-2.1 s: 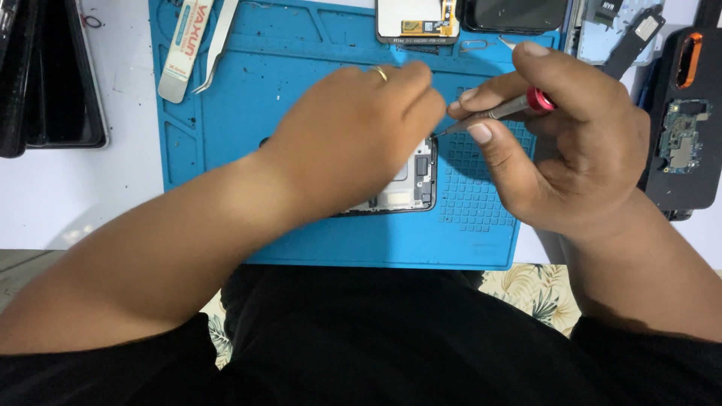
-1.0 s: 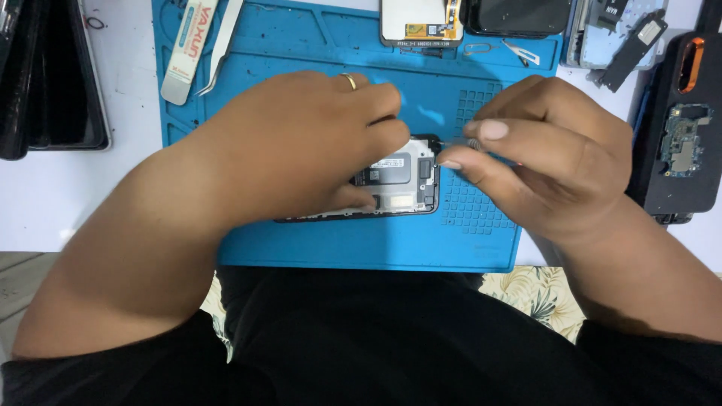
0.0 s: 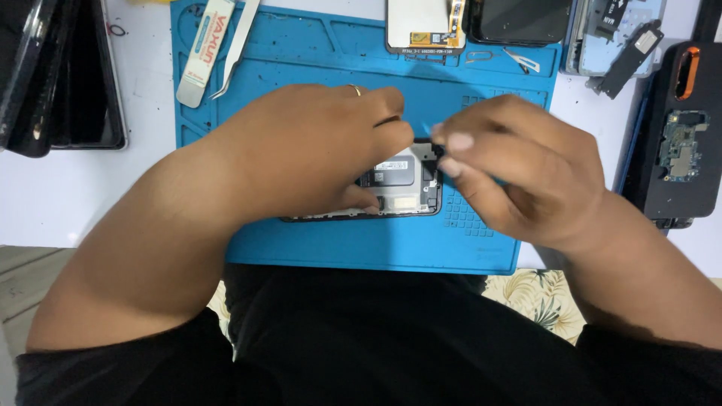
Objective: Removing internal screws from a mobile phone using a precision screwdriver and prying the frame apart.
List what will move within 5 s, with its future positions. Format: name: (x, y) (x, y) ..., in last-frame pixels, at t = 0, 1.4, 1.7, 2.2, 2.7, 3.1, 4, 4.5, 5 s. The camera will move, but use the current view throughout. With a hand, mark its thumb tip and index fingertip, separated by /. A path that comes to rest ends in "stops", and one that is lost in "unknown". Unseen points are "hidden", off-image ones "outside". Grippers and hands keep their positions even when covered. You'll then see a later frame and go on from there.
precision screwdriver with red cap: (442, 147) hidden (468, 147) (484, 146) (488, 144) (493, 132) (553, 95) (578, 86) (564, 89)
left hand: (368, 206)/(385, 146) (363, 204)/(379, 147) (363, 207)/(380, 146) (364, 207)/(375, 150) (368, 208)/(375, 150) (390, 181)/(390, 145) (440, 129)/(430, 139) (411, 106)/(419, 117) (345, 85)/(384, 77)
right hand: (450, 158)/(456, 139) (452, 168)/(473, 139) (475, 145)/(478, 121) (477, 153)/(487, 126) (486, 148)/(492, 117) (491, 141)/(528, 84) (523, 104)/(644, 20) (543, 95)/outside (534, 101)/(660, 10)

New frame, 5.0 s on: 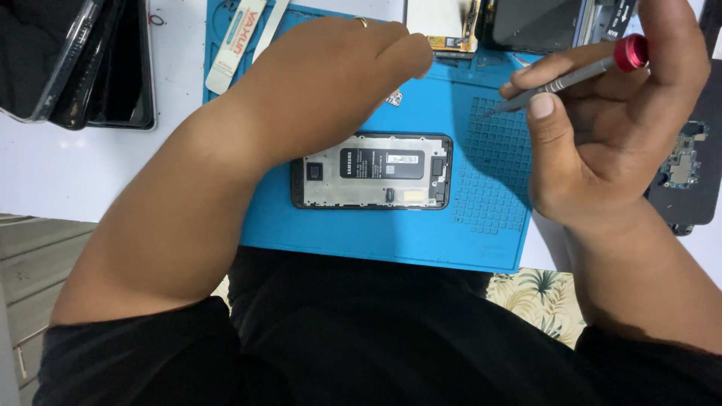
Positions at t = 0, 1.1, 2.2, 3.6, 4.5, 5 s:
precision screwdriver with red cap: (567, 81) (521, 119) (458, 164) (454, 166) (452, 159) (460, 163)
left hand: (363, 80)/(400, 73) (386, 178)/(386, 143) (385, 183)/(400, 145) (382, 181)/(398, 143) (383, 184)/(394, 146) (385, 174)/(390, 147)
right hand: (540, 96)/(654, 6) (504, 127)/(564, 51) (496, 159)/(475, 164) (492, 164)/(469, 179) (486, 174)/(468, 168) (484, 166)/(567, 180)

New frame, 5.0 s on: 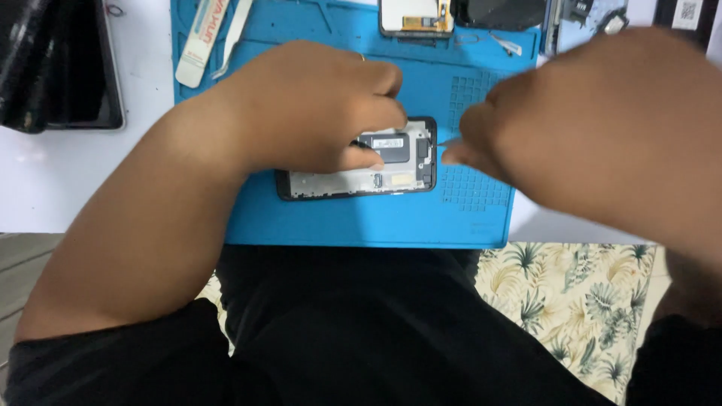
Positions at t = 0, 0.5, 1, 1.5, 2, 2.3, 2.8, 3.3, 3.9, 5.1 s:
precision screwdriver with red cap: (446, 143) (439, 146) (441, 146) (444, 147) (446, 148) (435, 147) (468, 152) (588, 68) (554, 56) (525, 62)
left hand: (372, 161)/(375, 133) (373, 165)/(376, 132) (371, 162)/(377, 131) (370, 160)/(378, 126) (370, 161)/(366, 128) (371, 159)/(362, 129) (381, 154)/(381, 124) (412, 122)/(408, 144) (419, 120)/(420, 137) (409, 128)/(411, 151)
right hand: (469, 145)/(551, 152) (509, 137)/(515, 155) (505, 138)/(483, 153) (497, 145)/(499, 166) (486, 155)/(508, 155) (522, 134)/(491, 152) (518, 156)/(496, 165) (617, 84)/(595, 91) (588, 71)/(561, 78) (562, 64)/(536, 81)

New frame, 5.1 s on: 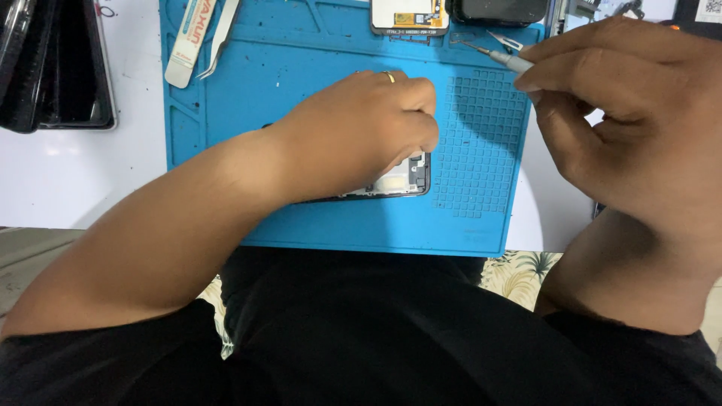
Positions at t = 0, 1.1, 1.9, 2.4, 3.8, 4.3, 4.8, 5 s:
precision screwdriver with red cap: (514, 63) (506, 64) (500, 70) (486, 72) (503, 53) (508, 58) (464, 101) (446, 106)
opened phone with exposed metal frame: (393, 179) (393, 179) (393, 179) (393, 179) (393, 179) (383, 162) (391, 161) (379, 164)
left hand: (398, 131)/(399, 155) (418, 127)/(417, 142) (351, 31)/(355, 38) (357, 64)/(360, 63) (338, 130)/(319, 82) (341, 191)/(341, 137) (357, 197)/(357, 127) (350, 185)/(354, 124)
right hand: (555, 65)/(526, 84) (545, 66)/(515, 82) (535, 79)/(510, 89) (518, 86)/(501, 91) (490, 69)/(501, 47) (492, 74)/(501, 47) (446, 121)/(502, 16) (431, 125)/(459, 39)

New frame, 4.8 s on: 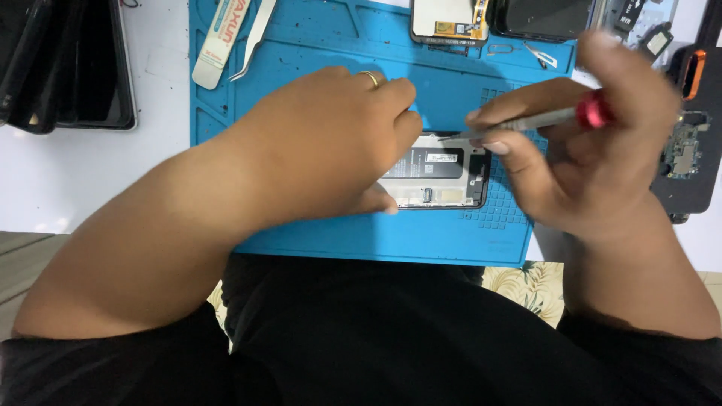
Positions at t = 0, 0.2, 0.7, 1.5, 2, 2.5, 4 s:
precision screwdriver with red cap: (528, 123) (507, 127) (499, 125) (490, 124) (444, 136) hidden hidden
left hand: (384, 206)/(390, 135) (378, 193)/(387, 132) (377, 192)/(389, 131) (377, 194)/(387, 133) (376, 192)/(385, 136) (376, 191)/(380, 136) (395, 180)/(402, 148)
right hand: (497, 138)/(592, 45) (480, 141)/(541, 64) (474, 137)/(516, 76) (475, 134)/(490, 83) (449, 141)/(461, 117) (451, 129)/(443, 124) (467, 134)/(460, 142)

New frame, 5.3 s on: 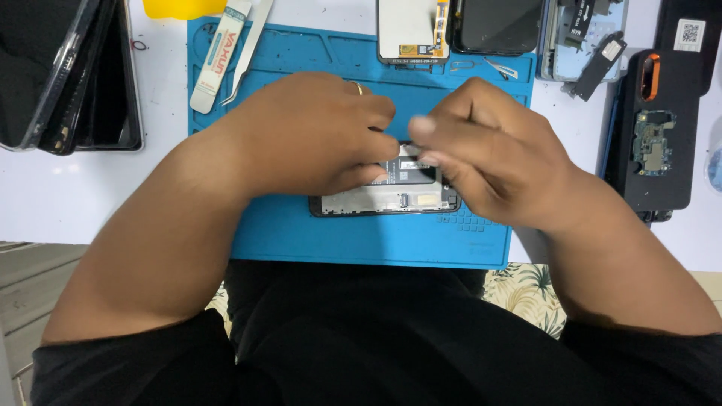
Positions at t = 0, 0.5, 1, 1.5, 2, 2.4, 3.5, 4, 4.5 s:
precision screwdriver with red cap: (415, 151) (447, 130) (490, 109) (509, 81) (512, 76) (528, 66) (549, 58) (458, 115) (430, 139)
opened phone with exposed metal frame: (388, 183) (388, 183) (388, 183) (388, 183) (388, 183) (408, 182) (438, 171) (419, 171) (419, 171)
left hand: (378, 177)/(358, 159) (378, 170)/(361, 159) (393, 157)/(376, 134) (362, 101)/(353, 102) (361, 105)/(349, 102) (375, 217)/(393, 160) (406, 216)/(410, 151) (362, 201)/(350, 157) (359, 169)/(346, 169)
right hand: (433, 149)/(421, 125) (448, 141)/(458, 75) (471, 130)/(551, 27) (492, 93)/outside (488, 86)/outside (497, 85)/outside (490, 95)/outside (438, 134)/(494, 43) (419, 154)/(449, 89)

